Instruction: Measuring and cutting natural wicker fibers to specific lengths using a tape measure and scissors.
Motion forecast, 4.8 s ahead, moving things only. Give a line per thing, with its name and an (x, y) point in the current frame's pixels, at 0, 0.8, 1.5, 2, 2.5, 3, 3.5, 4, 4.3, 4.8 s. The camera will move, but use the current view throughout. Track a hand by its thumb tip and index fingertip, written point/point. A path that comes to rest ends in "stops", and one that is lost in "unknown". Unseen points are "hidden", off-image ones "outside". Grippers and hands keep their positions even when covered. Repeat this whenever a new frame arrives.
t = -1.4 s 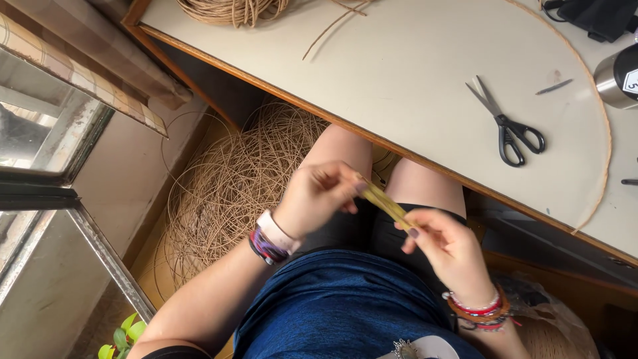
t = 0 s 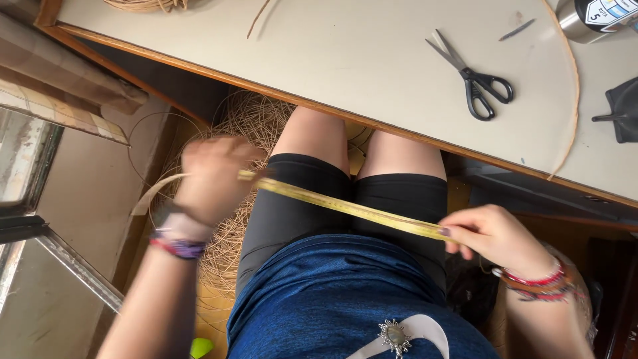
yellow tape measure: (344, 206) (359, 219) (398, 233) (396, 231) (324, 203) (318, 197) stops
long wicker strand: (249, 176) (280, 197) (312, 211) (388, 226) (429, 223) (427, 185) (401, 170) (419, 194) (409, 186) (417, 216)
left hand: (266, 170)/(262, 154) (279, 193)/(280, 197) (399, 225)/(395, 228) (396, 221)/(389, 227) (428, 230)/(425, 224) (424, 191)/(432, 201) (405, 151)/(414, 150) (400, 180)/(385, 139) (355, 157)/(326, 186) (417, 270)/(448, 253)
right hand: (444, 232)/(438, 241) (465, 243)/(455, 249) (471, 243)/(462, 241) (458, 239)/(453, 231) (448, 229)/(445, 227) (437, 183)/(422, 189) (403, 170)/(396, 186) (452, 209)/(441, 217) (486, 215)/(469, 220) (428, 214)/(420, 219)

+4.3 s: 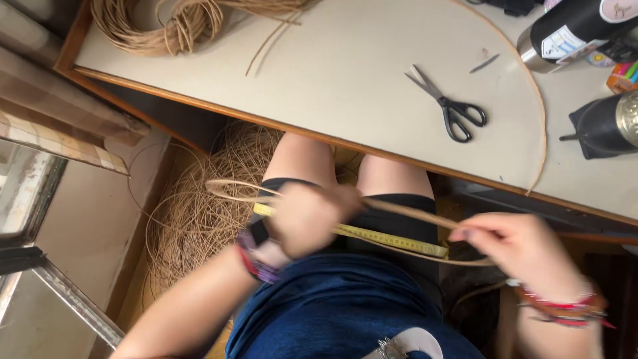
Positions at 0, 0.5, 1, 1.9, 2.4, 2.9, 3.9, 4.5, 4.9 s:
long wicker strand: (394, 208) (400, 236) (307, 210) (396, 197) (374, 174) (363, 186) (389, 213) (383, 221) (362, 197)
left hand: (343, 182)/(316, 211) (402, 289)/(429, 270) (404, 250)/(412, 193) (384, 206)/(377, 205) (367, 152)/(383, 173) (265, 133)/(250, 110) (372, 216)/(365, 216) (384, 227)/(376, 209) (328, 203)/(323, 199)
right hand: (468, 234)/(453, 240) (412, 234)/(405, 239) (401, 230)/(416, 244) (433, 205)/(423, 220) (380, 207)/(375, 230) (458, 221)/(466, 242) (413, 222)/(411, 227) (395, 221)/(398, 230) (416, 200)/(405, 221)

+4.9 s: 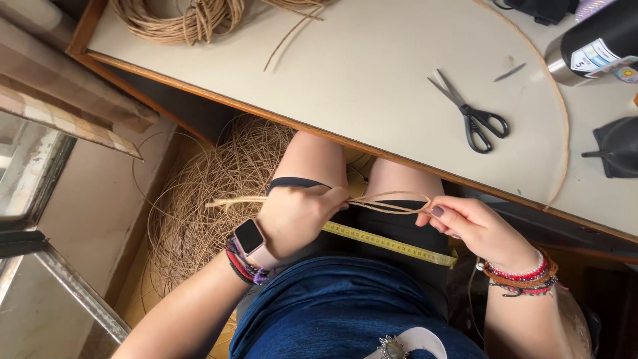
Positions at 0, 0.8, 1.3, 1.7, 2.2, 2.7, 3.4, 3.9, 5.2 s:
yellow tape measure: (364, 236) (364, 236) (374, 218) (399, 240) (388, 230) (383, 219) (386, 207) (381, 207) (372, 228)
long wicker strand: (379, 201) (307, 172) (328, 178) (327, 160) (326, 168) (326, 157) (310, 147) (297, 181) (265, 178)
left hand: (344, 206)/(339, 201) (282, 191)/(278, 185) (305, 194)/(320, 195) (387, 238)/(380, 239) (345, 216)/(338, 219) (337, 201)/(345, 195) (379, 204)/(378, 199) (386, 203)/(389, 212) (360, 218)/(360, 216)
right hand: (434, 208)/(420, 228) (347, 178)/(345, 181) (417, 211)/(412, 216) (426, 225)/(412, 232) (432, 226)/(423, 232) (426, 213)/(419, 220) (399, 194)/(390, 195) (386, 200)/(376, 193) (403, 229)/(389, 224)

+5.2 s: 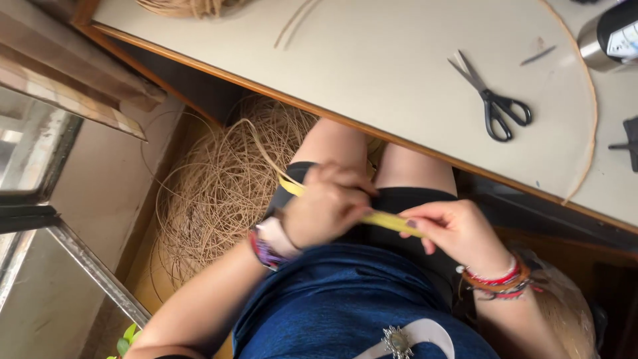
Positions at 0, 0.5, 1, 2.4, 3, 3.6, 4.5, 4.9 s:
yellow tape measure: (381, 219) (364, 220) (390, 235) (378, 226) stops
black-handled scissors: (486, 96) (486, 96) (486, 96) (486, 96) (486, 96) (471, 160) (421, 223) (452, 195)
long wicker strand: (274, 165) (275, 189) (248, 214) (244, 220) (383, 183) (402, 156) (417, 206) (399, 179)
left hand: (370, 209)/(370, 208) (294, 191)/(297, 175) (380, 227)/(370, 229) (366, 226)/(358, 228) (371, 187)/(368, 192) (392, 160)/(387, 173) (416, 213)/(411, 233) (397, 189)/(397, 207)
right hand: (414, 222)/(400, 216) (450, 240)/(439, 241) (443, 245)/(433, 242) (376, 227)/(377, 226) (486, 146)/(486, 125) (479, 191)/(484, 159) (407, 256)/(411, 242) (434, 213)/(430, 203)

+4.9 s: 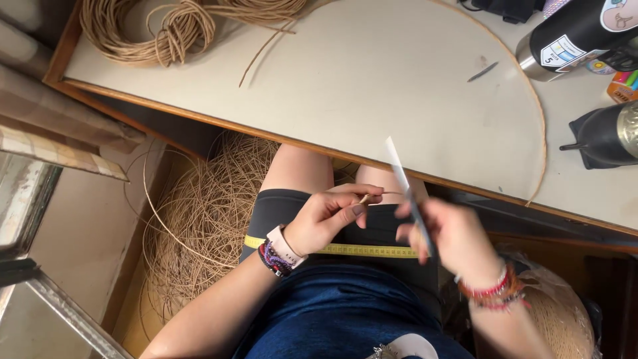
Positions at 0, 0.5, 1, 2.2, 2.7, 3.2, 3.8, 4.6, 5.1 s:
black-handled scissors: (415, 209) (416, 142) stops
long wicker strand: (365, 199) (378, 196) (397, 203) (318, 234) (379, 224) (370, 180) (372, 176) (316, 224) (389, 212)
left hand: (364, 209)/(366, 227) (382, 205)/(382, 226) (399, 192)/(407, 202) (424, 259)/(402, 244) (367, 245)/(363, 200) (301, 196)/(306, 180) (299, 190)/(297, 186) (425, 262)/(416, 212) (323, 209)/(334, 177)
right hand: (404, 227)/(400, 219) (408, 189)/(391, 183) (416, 213)/(395, 203) (416, 246)/(424, 259) (456, 247)/(448, 246) (497, 239)/(486, 237) (524, 239)/(514, 235) (419, 254)/(419, 252) (497, 246)/(486, 247)

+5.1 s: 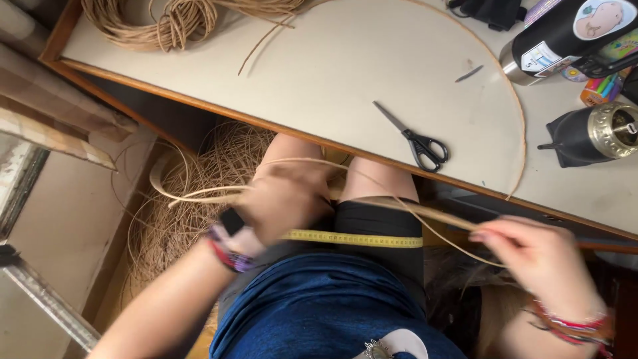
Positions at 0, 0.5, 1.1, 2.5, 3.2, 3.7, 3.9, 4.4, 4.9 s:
long wicker strand: (384, 202) (380, 193) (364, 183) (290, 221) (379, 206) (372, 216) (366, 199) (379, 215) (395, 205)
left hand: (320, 198)/(332, 168) (310, 185)/(299, 187) (293, 184)/(280, 191) (401, 245)/(377, 237) (330, 183)/(315, 221) (356, 160)/(346, 162) (282, 189)/(268, 205) (344, 218)/(331, 219) (379, 210)/(370, 214)
right hand: (484, 236)/(475, 237) (491, 229)/(486, 231) (497, 236)/(490, 234) (403, 237)/(401, 236) (451, 228)/(440, 230) (426, 233)/(421, 231) (455, 231)/(448, 230) (445, 233)/(439, 236) (433, 180)/(421, 170)

